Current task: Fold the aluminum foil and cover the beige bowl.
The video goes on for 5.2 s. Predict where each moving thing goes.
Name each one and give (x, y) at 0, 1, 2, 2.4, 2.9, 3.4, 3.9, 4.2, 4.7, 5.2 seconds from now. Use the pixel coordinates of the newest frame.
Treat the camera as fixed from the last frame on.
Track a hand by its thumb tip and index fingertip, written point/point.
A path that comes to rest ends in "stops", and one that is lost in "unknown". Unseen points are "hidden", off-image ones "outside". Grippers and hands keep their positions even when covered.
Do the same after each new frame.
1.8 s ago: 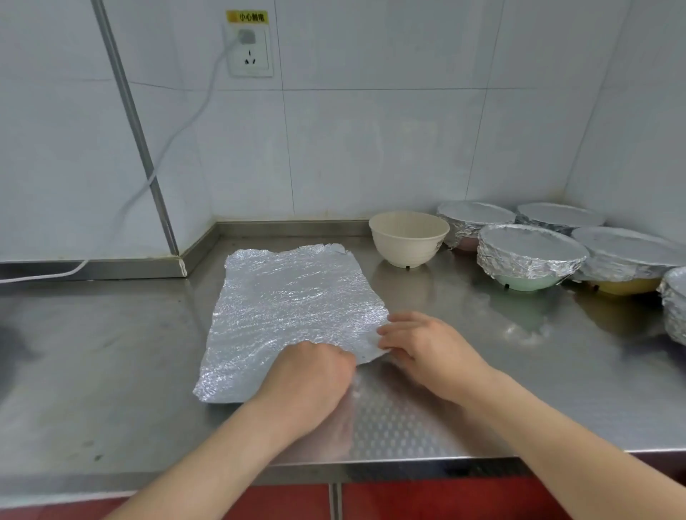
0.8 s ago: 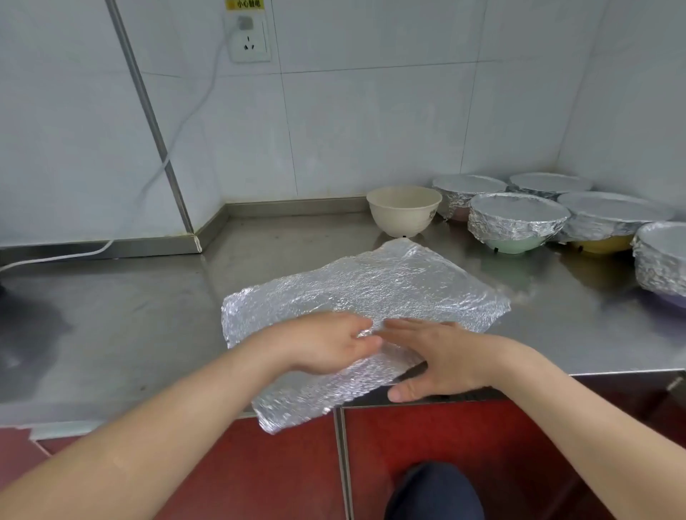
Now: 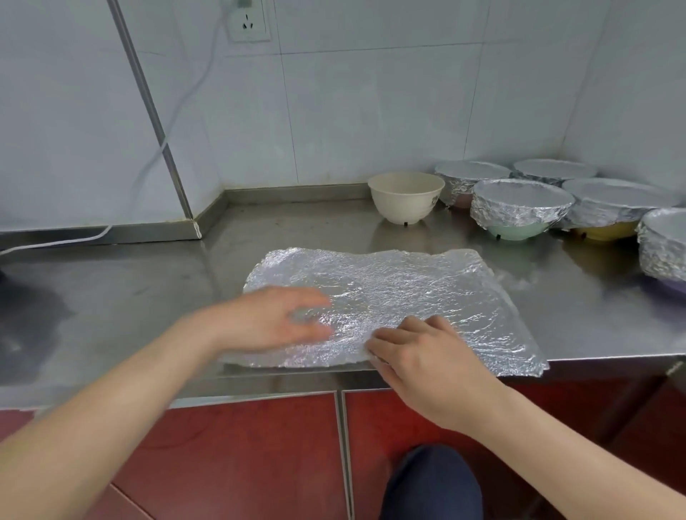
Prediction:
aluminum foil sheet: (386, 306) (338, 296) (348, 281) (353, 282) (355, 281) (350, 280) (354, 283) (353, 282) (349, 279) (332, 265)
left hand: (338, 332)/(333, 297) (279, 329)/(281, 330) (273, 298)/(264, 268) (272, 301)/(282, 297) (272, 308)/(285, 304) (355, 348)/(361, 303) (348, 356)/(352, 307) (338, 358)/(344, 314) (355, 313)/(355, 282) (345, 275)/(338, 253)
right hand: (371, 354)/(380, 365) (475, 382)/(419, 301) (422, 293)/(435, 289) (429, 297)/(437, 301) (434, 297)/(443, 287) (347, 334)/(358, 310) (378, 351)/(408, 324) (399, 332)/(435, 322) (379, 314)/(394, 284) (390, 226)/(391, 199)

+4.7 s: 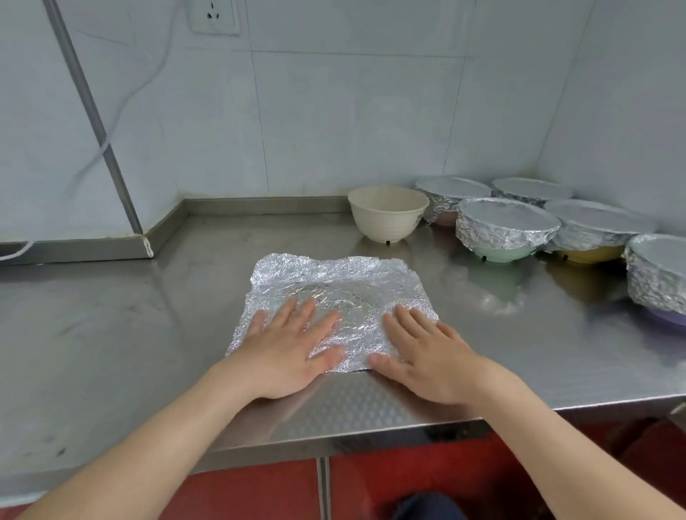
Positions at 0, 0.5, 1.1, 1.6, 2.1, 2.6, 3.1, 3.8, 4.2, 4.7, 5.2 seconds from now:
aluminum foil sheet: (332, 309) (311, 289) (244, 259) (268, 128) (386, 168) (409, 201) (389, 246) (384, 261) (382, 261) (384, 263) (389, 259)
beige bowl: (388, 212) (388, 212) (391, 218) (365, 275) (372, 274) (378, 271) (422, 300) stops
left hand: (340, 350)/(338, 310) (326, 301)/(317, 274) (277, 264)/(280, 266) (262, 126)/(264, 133) (406, 188)/(402, 182) (381, 311)/(403, 312) (363, 284)/(372, 250) (351, 292)/(364, 292) (335, 287)/(356, 292) (341, 280)/(359, 289) (392, 295)/(398, 288)
right hand: (370, 353)/(382, 313) (376, 245)/(377, 216) (396, 223)/(402, 228) (400, 297)/(386, 284) (444, 234)/(429, 195) (470, 190)/(434, 200) (439, 268)/(398, 247) (426, 295)/(415, 290) (433, 294)/(421, 292) (437, 291)/(428, 293) (439, 290)/(427, 292)

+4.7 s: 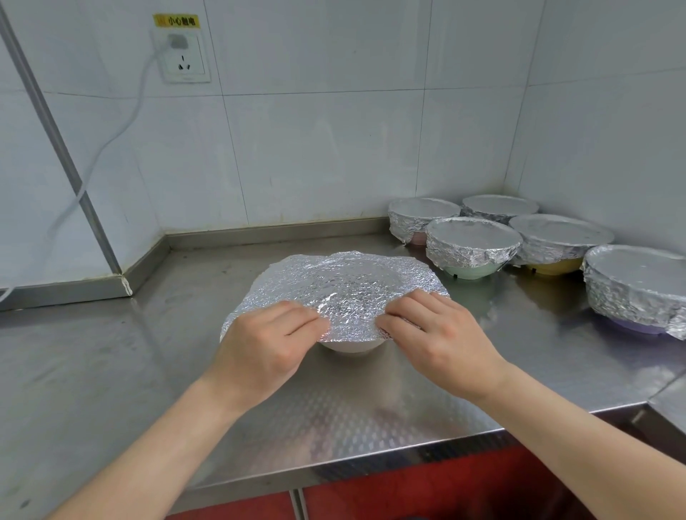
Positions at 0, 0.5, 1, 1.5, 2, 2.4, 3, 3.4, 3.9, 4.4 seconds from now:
aluminum foil sheet: (343, 295) (348, 291) (348, 292) (347, 285) (357, 305) (358, 303) (357, 312) (356, 306) (355, 317) (356, 316)
beige bowl: (353, 345) (353, 345) (359, 346) (359, 340) (371, 377) (376, 384) hidden hidden hidden hidden
left hand: (301, 315)/(319, 322) (352, 326)/(357, 320) (349, 326)/(354, 321) (346, 326)/(349, 325) (357, 350)/(362, 336) (342, 343)/(354, 348) (369, 343)/(370, 343) (363, 343)/(359, 345) (327, 340)/(331, 333) (350, 350)/(356, 341)
right hand: (396, 319)/(387, 322) (398, 318)/(386, 320) (370, 313)/(372, 318) (374, 320)/(376, 319) (379, 355)/(381, 347) (381, 361)/(383, 355) (368, 347)/(368, 344) (371, 353)/(373, 347) (358, 339)/(356, 343) (345, 350)/(348, 346)

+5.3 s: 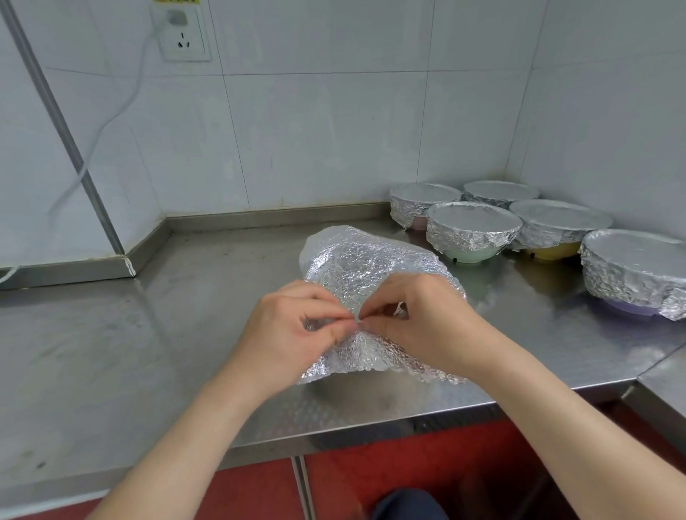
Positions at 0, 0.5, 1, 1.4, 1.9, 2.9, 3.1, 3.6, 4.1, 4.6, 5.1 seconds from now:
aluminum foil sheet: (364, 289) (373, 281) (370, 297) (374, 294) (380, 289) (383, 297) (381, 296) (383, 300) (388, 294) (378, 303) (378, 294)
left hand: (357, 326)/(356, 317) (357, 314)/(356, 318) (345, 320)/(345, 313) (351, 337)/(355, 327) (345, 331)/(351, 327) (361, 332)/(361, 329) (349, 331)/(356, 327) (360, 338)/(359, 332) (338, 326)/(339, 323) (373, 332)/(370, 328) (359, 323)/(361, 324)
right hand: (358, 322)/(358, 323) (371, 341)/(369, 333) (366, 328)/(366, 327) (347, 345)/(353, 338) (367, 355)/(368, 344) (368, 352)/(375, 347) (357, 347)/(364, 346) (382, 351)/(382, 341) (361, 352)/(364, 343) (369, 335)/(369, 330) (382, 355)/(380, 343)

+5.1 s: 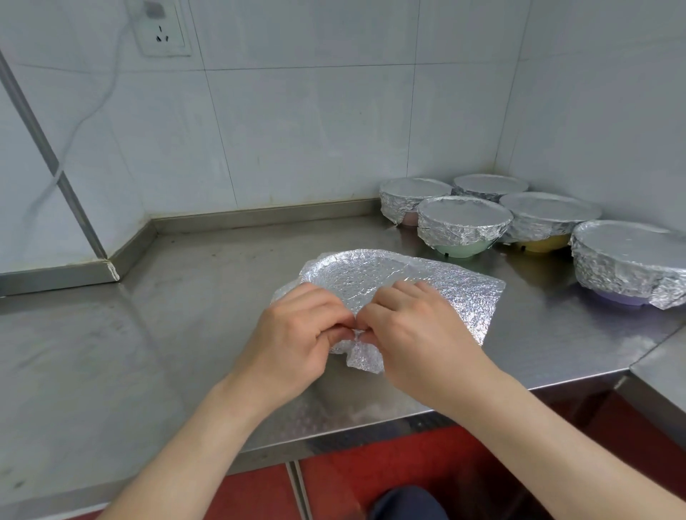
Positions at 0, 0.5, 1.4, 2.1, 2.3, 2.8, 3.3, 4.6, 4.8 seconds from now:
aluminum foil sheet: (370, 293) (356, 307) (358, 306) (359, 294) (357, 294) (363, 298) (363, 291) stops
left hand: (352, 323)/(353, 324) (339, 320)/(337, 313) (323, 321)/(330, 306) (349, 322)/(352, 321) (363, 326)/(357, 321) (357, 326)/(366, 318) (363, 318)/(363, 320) (369, 327)/(366, 323) (364, 323)/(361, 326)
right hand: (376, 355)/(374, 343) (371, 319)/(366, 317) (383, 293)/(374, 296) (363, 334)/(370, 330) (357, 332)/(362, 333) (377, 331)/(376, 324) (386, 331)/(381, 325) (392, 317)/(385, 324) (388, 321)/(381, 329)

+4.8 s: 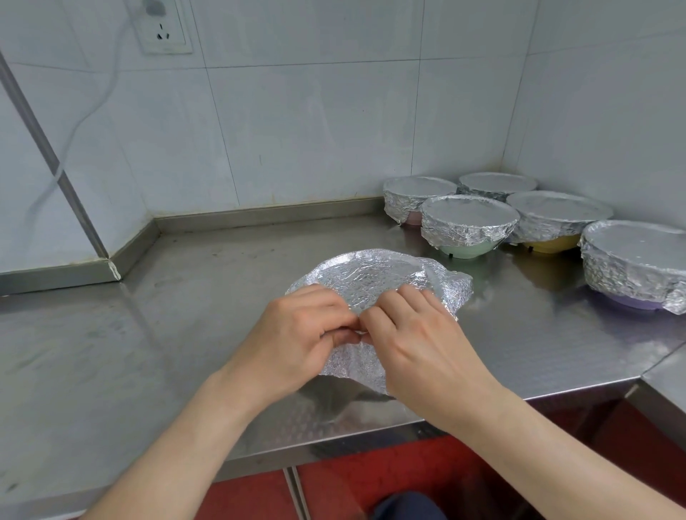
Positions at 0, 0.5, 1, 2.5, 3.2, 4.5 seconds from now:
aluminum foil sheet: (364, 297) (371, 304) (373, 301) (383, 304) (394, 292) (389, 304)
left hand: (361, 328)/(359, 330) (376, 341)/(372, 333) (365, 334)/(365, 332) (360, 338)/(361, 326) (375, 339)/(373, 330) (385, 339)/(379, 328)
right hand: (386, 325)/(379, 334) (370, 344)/(373, 337) (368, 348)/(377, 343) (396, 347)/(398, 346) (373, 346)/(375, 338) (417, 331)/(413, 329)

